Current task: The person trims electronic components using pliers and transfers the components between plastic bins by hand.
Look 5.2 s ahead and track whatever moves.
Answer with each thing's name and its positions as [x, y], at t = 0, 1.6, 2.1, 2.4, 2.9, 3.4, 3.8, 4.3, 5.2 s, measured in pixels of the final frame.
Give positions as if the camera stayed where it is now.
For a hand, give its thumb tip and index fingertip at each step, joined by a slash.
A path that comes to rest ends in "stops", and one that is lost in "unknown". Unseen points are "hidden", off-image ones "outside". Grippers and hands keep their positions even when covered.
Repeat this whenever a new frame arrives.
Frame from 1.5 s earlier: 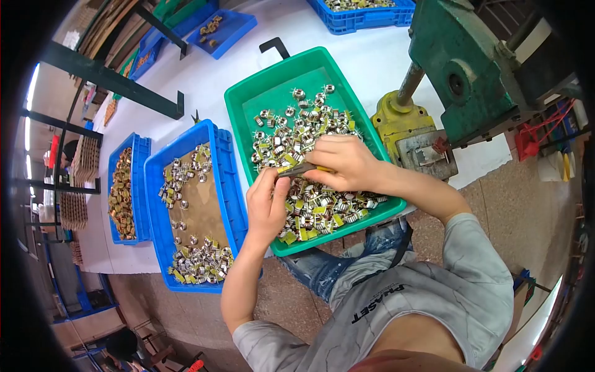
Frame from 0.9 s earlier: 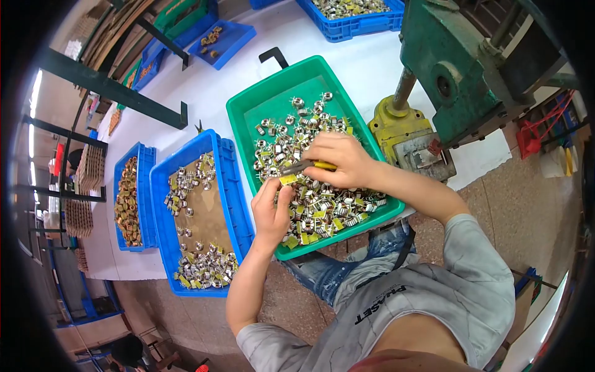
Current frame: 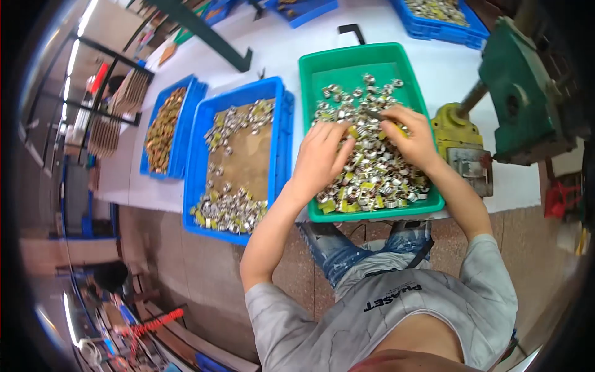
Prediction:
yellow-handled pliers: [384, 119] hidden hidden hidden [396, 160] [380, 112] [381, 107] [380, 107] hidden

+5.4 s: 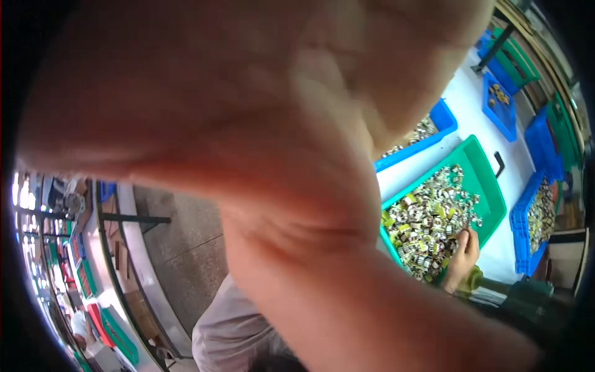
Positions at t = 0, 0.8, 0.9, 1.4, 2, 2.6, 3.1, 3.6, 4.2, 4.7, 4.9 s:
handful of coil components: hidden hidden hidden hidden hidden hidden hidden hidden [360, 122] [370, 74] [367, 75]
left hand: [352, 159]/[326, 126] [379, 116]/[384, 62] [373, 115]/[378, 80] [347, 147]/[349, 127] [347, 151]/[351, 132] [345, 151]/[355, 135] [344, 151]/[356, 136] [345, 150]/[355, 136] [367, 119]/[367, 118] [364, 55]/[376, 60] [363, 57]/[370, 62]

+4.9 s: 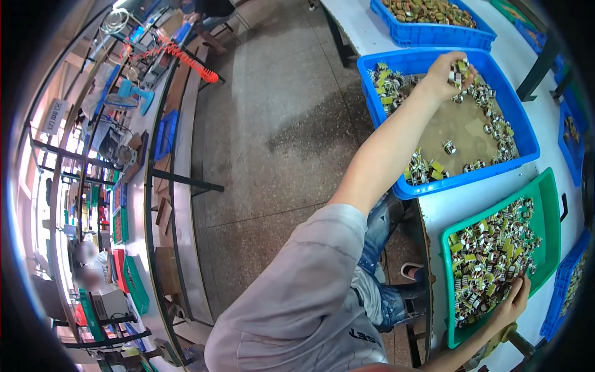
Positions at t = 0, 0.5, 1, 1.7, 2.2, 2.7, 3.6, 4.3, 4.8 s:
left hand: [456, 52]/[463, 60] [464, 50]/[474, 68] [444, 48]/[456, 62] [448, 48]/[451, 53] [473, 72]/[469, 73] [476, 122]/[471, 116] [478, 145]/[477, 137] [483, 152]/[484, 144] [522, 133]/[523, 132]

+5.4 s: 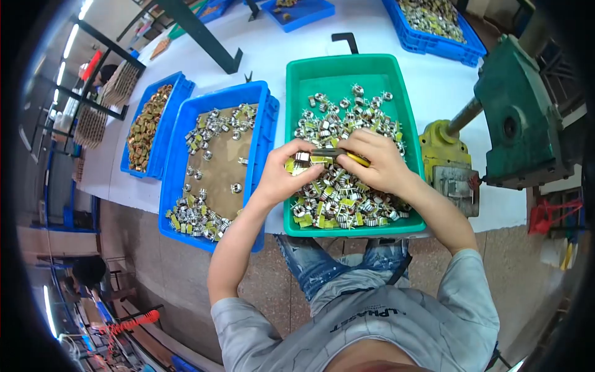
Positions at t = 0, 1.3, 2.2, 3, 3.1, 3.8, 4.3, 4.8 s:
yellow-handled pliers: [337, 153] [344, 154] [347, 159] [347, 147] [344, 154] [354, 147] [347, 158] [343, 171]
handful of coil components: [295, 165] [298, 165] [303, 178] [303, 159] [315, 167] [302, 166] [297, 174] [295, 178]
wire coil component with yellow base: hidden hidden hidden hidden hidden [336, 148] [319, 167] [318, 176]
left hand: [317, 166]/[315, 151] [322, 165]/[318, 157] [328, 176]/[319, 167] [327, 165]/[321, 135] [338, 175]/[330, 138] [332, 168]/[327, 147] [324, 172]/[314, 165] [320, 185]/[313, 173]
right hand: [343, 158]/[342, 148] [346, 161]/[348, 154] [348, 167]/[346, 157] [346, 155]/[348, 142] [342, 161]/[343, 147] [346, 159]/[345, 146] [345, 166]/[345, 153] [345, 176]/[343, 163]

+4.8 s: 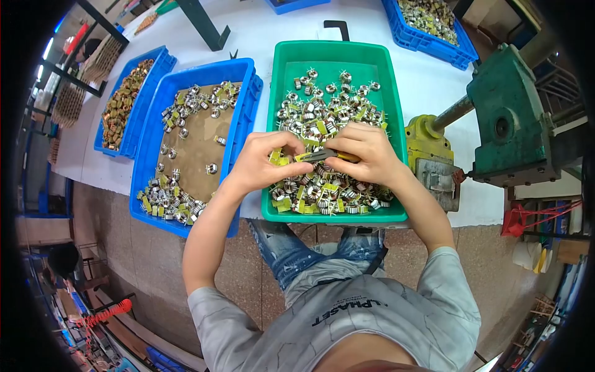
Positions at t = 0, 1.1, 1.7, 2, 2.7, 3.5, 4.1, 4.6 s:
yellow-handled pliers: [330, 154] [349, 138] [336, 148] [349, 122] [319, 159] [316, 161] [336, 137] [333, 145]
handful of coil components: [279, 158] [293, 160] [291, 168] [287, 150] [298, 174] [299, 175] [285, 157] [284, 163]
wire coil component with yellow base: [303, 157] [314, 141] [315, 153] [329, 127] hidden hidden hidden hidden
wire coil component with yellow base: hidden hidden hidden hidden hidden [298, 172] [312, 141] [309, 149]
left hand: [305, 167]/[298, 154] [319, 155]/[309, 155] [315, 166]/[304, 162] [317, 157]/[313, 136] [321, 195]/[332, 140] [321, 191]/[331, 139] [312, 152]/[310, 136] [304, 157]/[298, 148]
right hand: [331, 159]/[331, 146] [340, 142]/[345, 129] [337, 154]/[337, 144] [343, 137]/[341, 128] [325, 161]/[325, 146] [321, 163]/[323, 149] [335, 143]/[341, 132] [333, 149]/[338, 139]

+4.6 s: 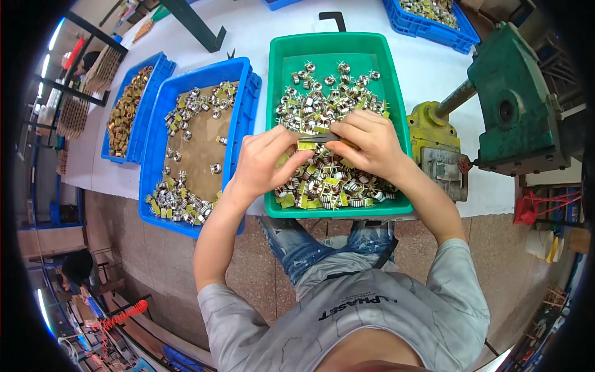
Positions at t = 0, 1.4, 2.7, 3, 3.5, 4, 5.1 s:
yellow-handled pliers: [329, 139] [353, 111] [336, 131] [336, 136] [336, 130] hidden hidden
handful of coil components: [282, 160] [289, 159] [286, 168] [284, 173] [277, 151] hidden hidden
wire coil component with yellow base: hidden hidden [309, 135] [303, 136] [301, 130] [292, 120] [302, 126]
left hand: [302, 153]/[294, 144] [303, 132]/[309, 127] [303, 144]/[315, 136] [299, 146]/[311, 138] [301, 145]/[300, 135] [295, 136]/[292, 129] [305, 143]/[302, 138]
right hand: [330, 143]/[335, 133] [343, 124]/[350, 112] [335, 141]/[336, 135] [334, 141]/[334, 132] [339, 138]/[336, 127] [334, 200]/[330, 179] [297, 249]/[292, 228]

